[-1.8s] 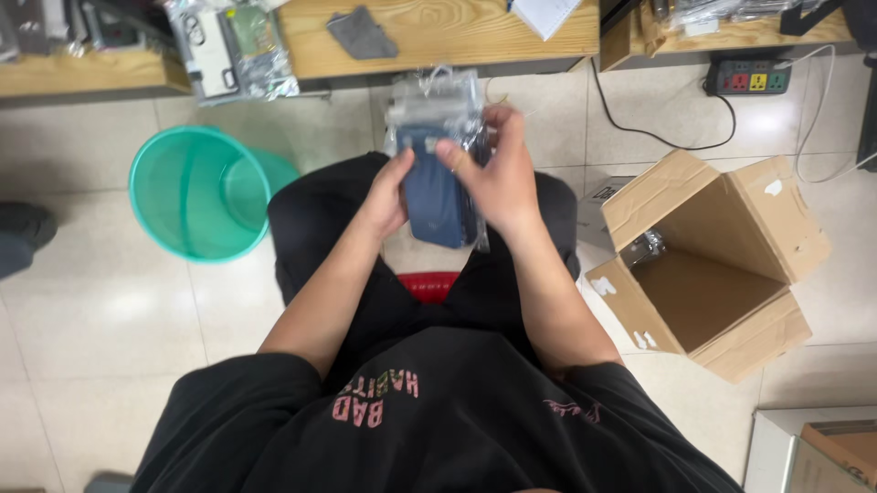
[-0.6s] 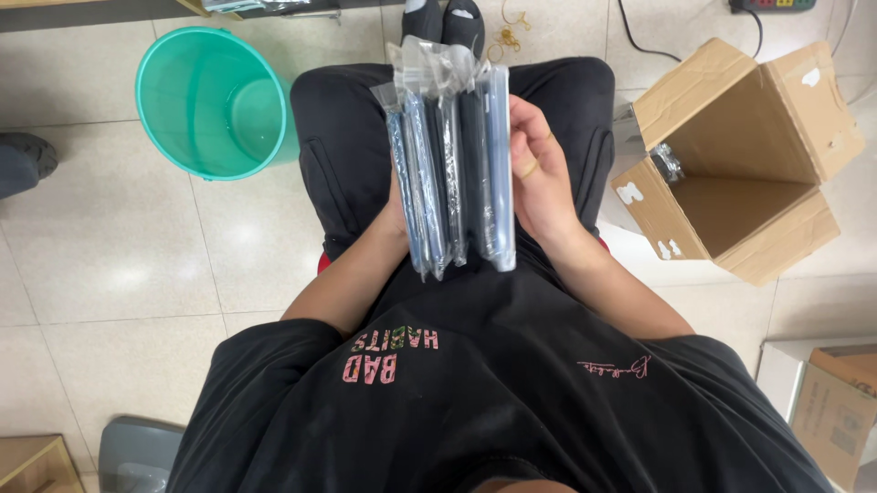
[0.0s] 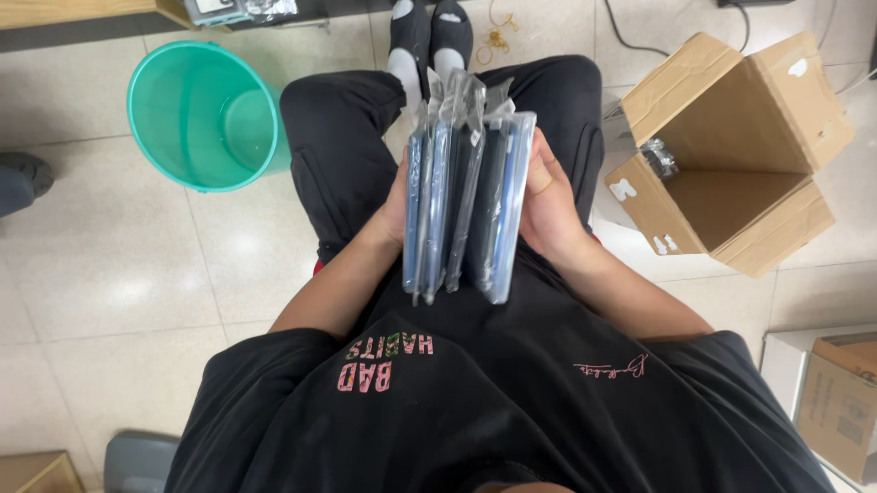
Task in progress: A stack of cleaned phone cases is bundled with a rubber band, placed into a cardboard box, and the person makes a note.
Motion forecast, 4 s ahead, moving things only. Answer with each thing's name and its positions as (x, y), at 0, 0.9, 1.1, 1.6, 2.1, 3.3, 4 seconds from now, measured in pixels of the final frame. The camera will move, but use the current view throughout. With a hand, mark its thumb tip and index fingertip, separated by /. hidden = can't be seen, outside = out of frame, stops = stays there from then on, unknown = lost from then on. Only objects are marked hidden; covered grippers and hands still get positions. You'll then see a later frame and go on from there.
stack of plastic-wrapped phone cases: (466, 194) (440, 247) (447, 258) (455, 273) (456, 257) (471, 207) (539, 117)
yellow rubber band: (544, 181) (545, 214) (547, 136) (567, 186) (482, 291) (508, 208) (566, 119)
left hand: (433, 165)/(468, 180) (477, 178)/(511, 177) (440, 200)/(490, 229) (475, 229)/(485, 246) (488, 200)/(493, 228) (420, 174)/(466, 172) (481, 478)/outside
right hand: (533, 147)/(508, 140) (570, 221)/(470, 114) (558, 258)/(445, 148) (597, 314)/(447, 219) (482, 342)/(428, 258) (521, 199)/(491, 170) (574, 164)/(584, 87)

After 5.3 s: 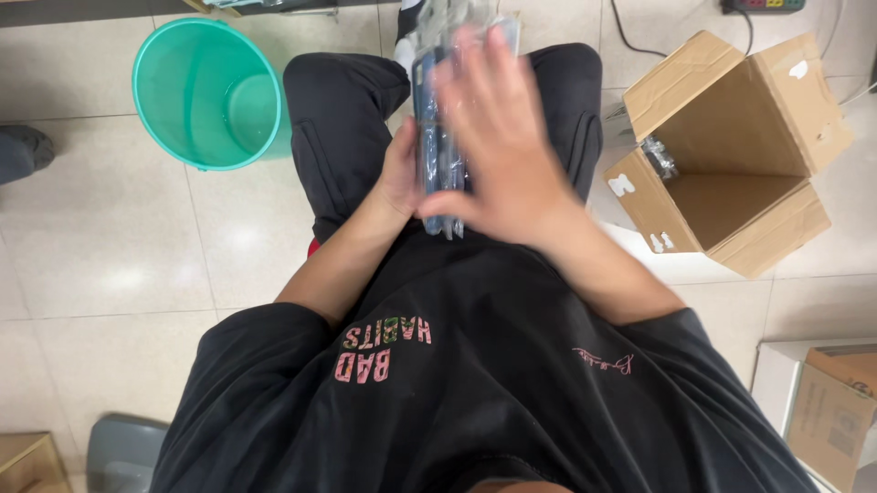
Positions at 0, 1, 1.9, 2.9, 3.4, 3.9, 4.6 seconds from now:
stack of plastic-wrapped phone cases: (445, 130) (408, 179) (437, 280) (418, 192) (399, 99) outside outside
yellow rubber band: hidden (403, 159) (454, 280) (422, 147) (404, 68) outside hidden
left hand: (421, 128)/(454, 127) (356, 169)/(436, 154) (398, 227)/(483, 229) (367, 177)/(424, 146) (335, 52)/(406, 33) outside outside
right hand: (435, 219)/(453, 74) (445, 219)/(458, 159) (518, 261)/(417, 234) (406, 225)/(423, 126) (429, 132)/(439, 28) outside outside

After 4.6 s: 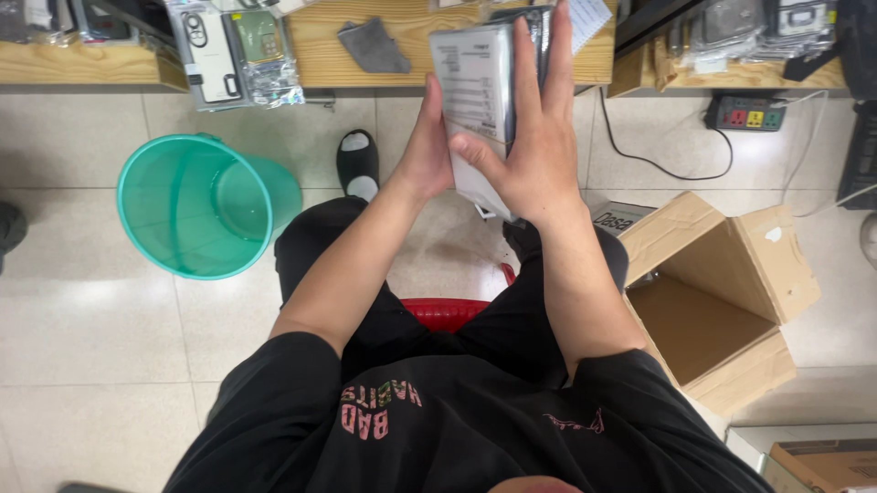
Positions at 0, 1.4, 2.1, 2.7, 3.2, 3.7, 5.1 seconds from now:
stack of plastic-wrapped phone cases: (491, 103) (597, 322) (679, 335) (599, 382) (598, 328) (590, 327) (456, 220)
left hand: (435, 84)/(500, 84) (539, 309)/(563, 274) (583, 368)/(609, 297) (570, 424)/(597, 332) (546, 363)/(563, 276) (589, 342)/(603, 303) (422, 206)/(431, 180)
right hand: (454, 146)/(534, 30) (723, 362)/(661, 295) (611, 361)/(666, 335) (642, 404)/(630, 362) (576, 380)/(673, 327) (560, 355)/(592, 292) (487, 257)/(496, 201)

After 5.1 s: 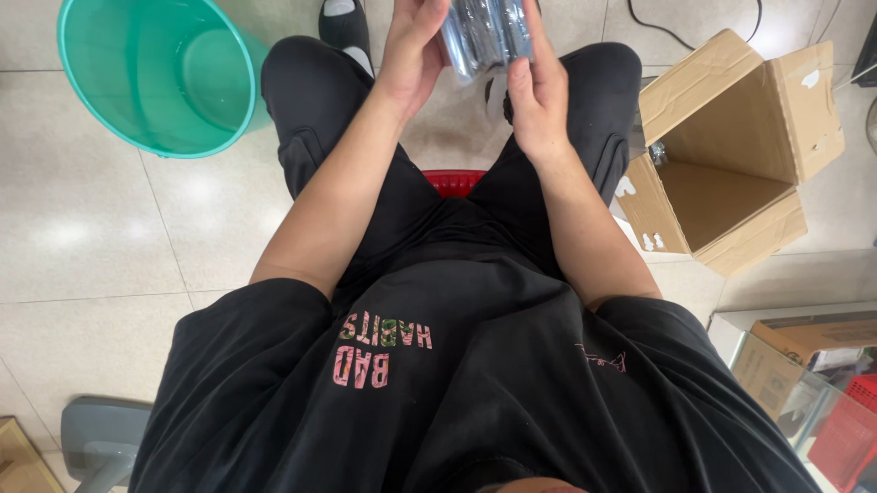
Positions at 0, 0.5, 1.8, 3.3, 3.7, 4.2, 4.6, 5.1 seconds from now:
stack of plastic-wrapped phone cases: (486, 27) (488, 47) (485, 56) (495, 64) (497, 61) (495, 59) (499, 57) (495, 37)
left hand: (448, 1)/outside (461, 26)/(470, 17) (472, 50)/(469, 33) (482, 60)/(478, 35) (486, 60)/(481, 38) (484, 48)/(480, 29) (486, 48)/(481, 27) (467, 17)/outside
right hand: (524, 69)/(531, 5) (551, 64)/(555, 20) (493, 76)/(507, 48) (516, 78)/(525, 46) (505, 80)/(527, 43) (484, 87)/(514, 41) (498, 78)/(526, 29) (504, 80)/(544, 4)

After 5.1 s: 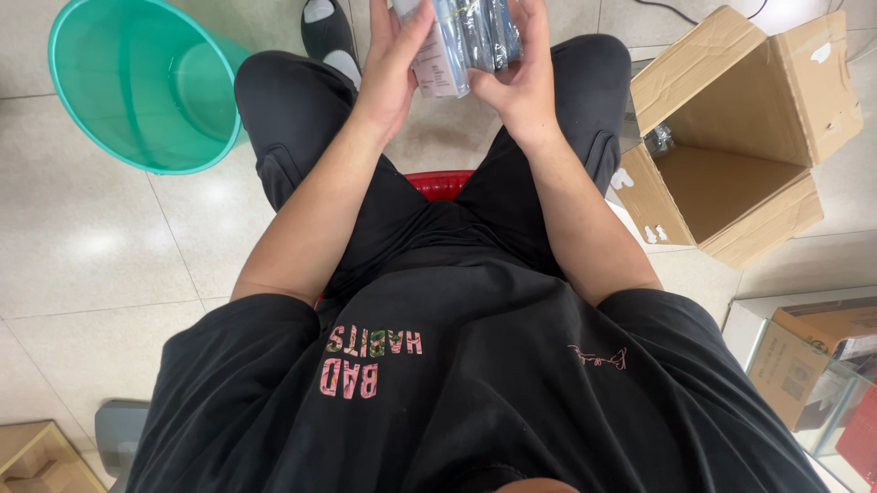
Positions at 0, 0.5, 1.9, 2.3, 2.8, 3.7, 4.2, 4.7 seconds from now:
stack of plastic-wrapped phone cases: (459, 36) (448, 29) (734, 225) (744, 180) (672, 130) (659, 133) (659, 133) hidden
left hand: (425, 18)/outside (447, 49)/(450, 24) (777, 176)/(798, 228) (680, 146)/(664, 145) (657, 194)/(666, 183) (641, 204)/(653, 187) outside outside
right hand: (473, 80)/outside (500, 72)/outside (718, 269)/(713, 169) (751, 213)/(759, 176) (677, 112)/(672, 106) (705, 130)/(705, 117) outside (375, 89)/(377, 60)

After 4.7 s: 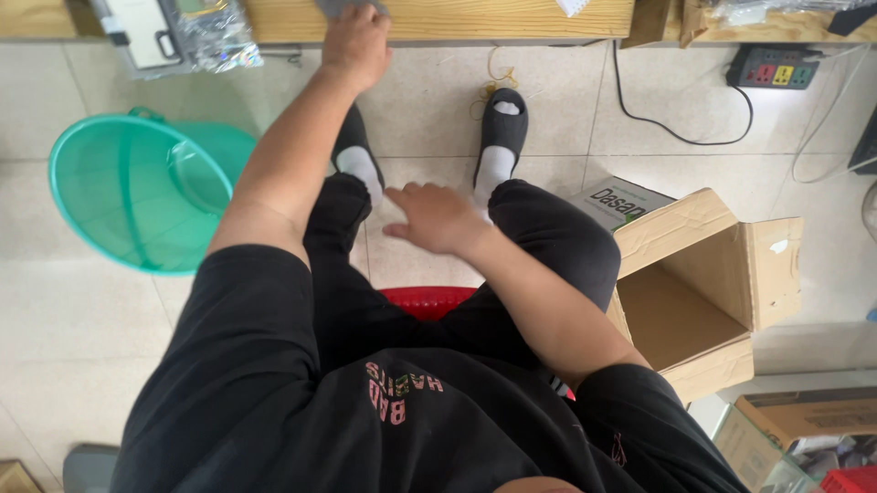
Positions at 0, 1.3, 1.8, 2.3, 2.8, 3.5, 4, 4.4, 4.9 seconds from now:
blue ballpoint pen: hidden outside (584, 107) (610, 137) (621, 120) (635, 97) (572, 111) (513, 125) (497, 121)
small white spiral notepad: (573, 5) (573, 5) (573, 5) (563, 9) (555, 11) (528, 46) (465, 31) (393, 76) (395, 79)
left hand: (404, 50)/(393, 27) outside (591, 161)/(584, 147) unknown
right hand: (385, 237)/(388, 199) (423, 263)/(415, 217) (599, 122)/(627, 94) (603, 137)/(587, 132) (641, 155)/(579, 176) (621, 108)/(595, 121) (540, 110)/(551, 83) (474, 148)/(482, 114) (460, 155)/(485, 99)

